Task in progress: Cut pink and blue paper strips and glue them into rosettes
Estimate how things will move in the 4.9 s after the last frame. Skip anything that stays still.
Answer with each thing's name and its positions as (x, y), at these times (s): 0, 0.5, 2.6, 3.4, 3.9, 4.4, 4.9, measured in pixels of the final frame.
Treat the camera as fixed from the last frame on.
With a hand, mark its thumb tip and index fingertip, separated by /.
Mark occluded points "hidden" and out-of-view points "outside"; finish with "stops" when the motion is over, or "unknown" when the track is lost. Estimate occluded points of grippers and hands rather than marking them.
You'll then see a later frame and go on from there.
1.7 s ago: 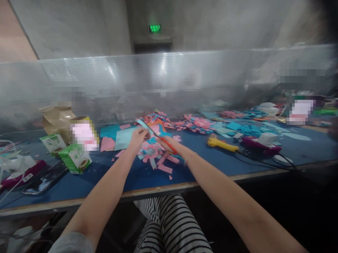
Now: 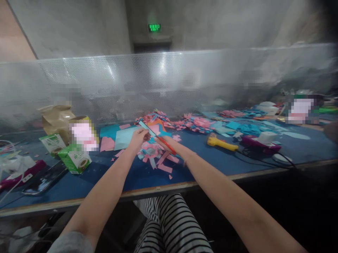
scissors with red and yellow handles: (160, 138) (159, 139) (171, 130) (165, 138) (175, 125) (177, 136) (187, 137)
light blue paper strip: (143, 126) (141, 126) (147, 128) (148, 132) (151, 134) (150, 134) (162, 136)
left hand: (150, 130)/(148, 133) (146, 127)/(144, 131) (151, 132)/(147, 133) (150, 134)/(152, 136) (152, 134)/(152, 137) (154, 135)/(150, 135) (163, 142)/(159, 144)
right hand: (154, 140)/(161, 146) (154, 141)/(161, 146) (165, 129)/(169, 127) (160, 142)/(164, 138) (171, 129)/(174, 128) (173, 132)/(174, 131) (163, 135)/(165, 137)

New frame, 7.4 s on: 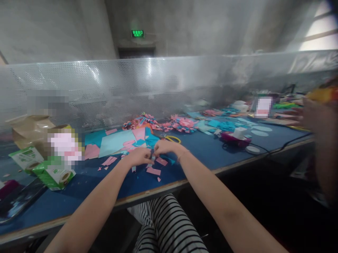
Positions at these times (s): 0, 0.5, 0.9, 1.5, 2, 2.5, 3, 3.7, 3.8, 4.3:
light blue paper strip: (153, 153) (152, 155) (152, 153) (151, 147) (148, 140) (146, 135) stops
left hand: (154, 164)/(146, 161) (154, 162)/(145, 161) (154, 162)/(146, 161) (153, 154)/(147, 157) (149, 143)/(143, 148) (151, 145)/(148, 148) stops
right hand: (155, 156)/(158, 157) (154, 153)/(159, 154) (152, 154)/(150, 147) (151, 146)/(149, 141) (147, 140)/(149, 137) stops

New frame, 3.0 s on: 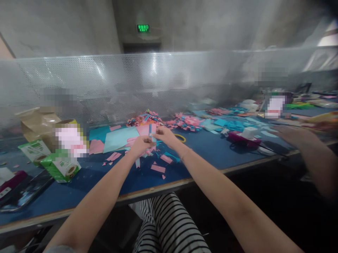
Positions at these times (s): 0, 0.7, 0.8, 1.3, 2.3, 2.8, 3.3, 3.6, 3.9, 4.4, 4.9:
scissors with red and yellow handles: (178, 138) (178, 138) (178, 138) (178, 138) (169, 139) (165, 129) (161, 135) (161, 135) (163, 134) (165, 132) (163, 131)
light blue paper strip: (151, 132) (151, 132) (151, 132) (151, 132) (146, 137) (143, 137) (145, 136) (145, 136) (145, 137) (147, 140) (152, 140)
left hand: (158, 144)/(151, 145) (158, 145)/(153, 145) (158, 145)/(154, 145) (157, 143)/(153, 146) (152, 139)/(147, 143) (148, 138)/(143, 141) (148, 140)/(143, 142) (148, 142)/(145, 144) (148, 142)/(144, 145) (150, 142)/(146, 145) (154, 144)/(152, 146)
right hand: (152, 135)/(155, 136) (152, 134)/(155, 135) (153, 134)/(156, 135) (153, 134)/(156, 135) (167, 141)/(170, 139) (163, 135)/(165, 129) (159, 142)/(159, 133) (159, 140)/(160, 135) (163, 136)/(165, 136) (157, 133)/(162, 134) unknown

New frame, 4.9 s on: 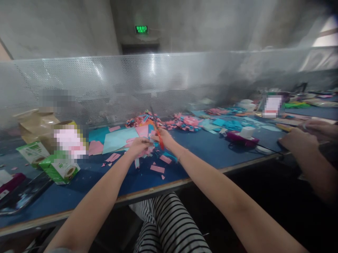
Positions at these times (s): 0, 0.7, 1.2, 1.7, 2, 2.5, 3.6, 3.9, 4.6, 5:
scissors with red and yellow handles: (162, 131) (159, 129) (160, 128) (160, 129) (159, 129) (159, 129) (160, 135) (161, 135) (185, 138) (185, 138)
light blue paper strip: (151, 141) (152, 140) (153, 140) (152, 138) (151, 138) (151, 139) (146, 136) (145, 137) (153, 139) (153, 138)
left hand: (154, 144)/(151, 146) (155, 145)/(151, 146) (155, 146)/(151, 146) (155, 141)/(151, 146) (154, 141)/(150, 146) (153, 141)/(151, 145) (146, 140)/(142, 144) (146, 140)/(142, 144) (156, 143)/(152, 147) (157, 143)/(153, 147)

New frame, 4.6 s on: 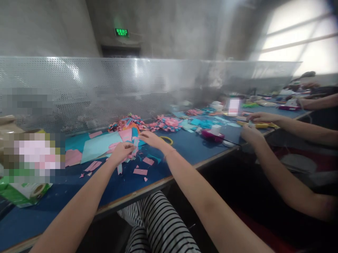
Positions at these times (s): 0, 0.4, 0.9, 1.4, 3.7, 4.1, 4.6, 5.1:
white charging cable: hidden hidden (330, 231) (330, 231) (254, 154) (280, 144) (217, 136) (324, 176)
left hand: (137, 147)/(134, 152) (138, 147)/(135, 152) (138, 147)/(136, 151) (139, 147)/(135, 151) (149, 141)/(147, 137) (237, 143)/(229, 159) (210, 101)/(205, 108) (234, 159)/(228, 153)
right hand: (140, 138)/(140, 139) (133, 142)/(137, 143) (134, 142)/(138, 143) (134, 141)/(141, 143) outside/(334, 95) (285, 122)/(270, 115) (215, 206)/(213, 227) (276, 153)/(251, 155)

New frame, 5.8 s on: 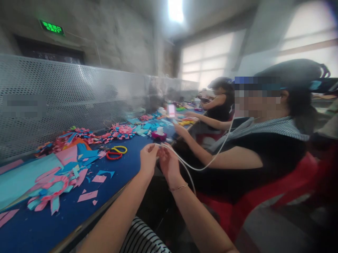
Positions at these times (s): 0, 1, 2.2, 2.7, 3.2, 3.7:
white charging cable: (181, 159) (179, 172) (170, 169) (171, 169) (169, 169) hidden
left hand: (159, 144)/(158, 145) (161, 155)/(157, 150) (158, 172)/(157, 158) stops
right hand: (165, 147)/(168, 144) (167, 124)/(166, 126) (161, 127)/(160, 129) (161, 128)/(160, 129) (153, 122)/(156, 123) unknown

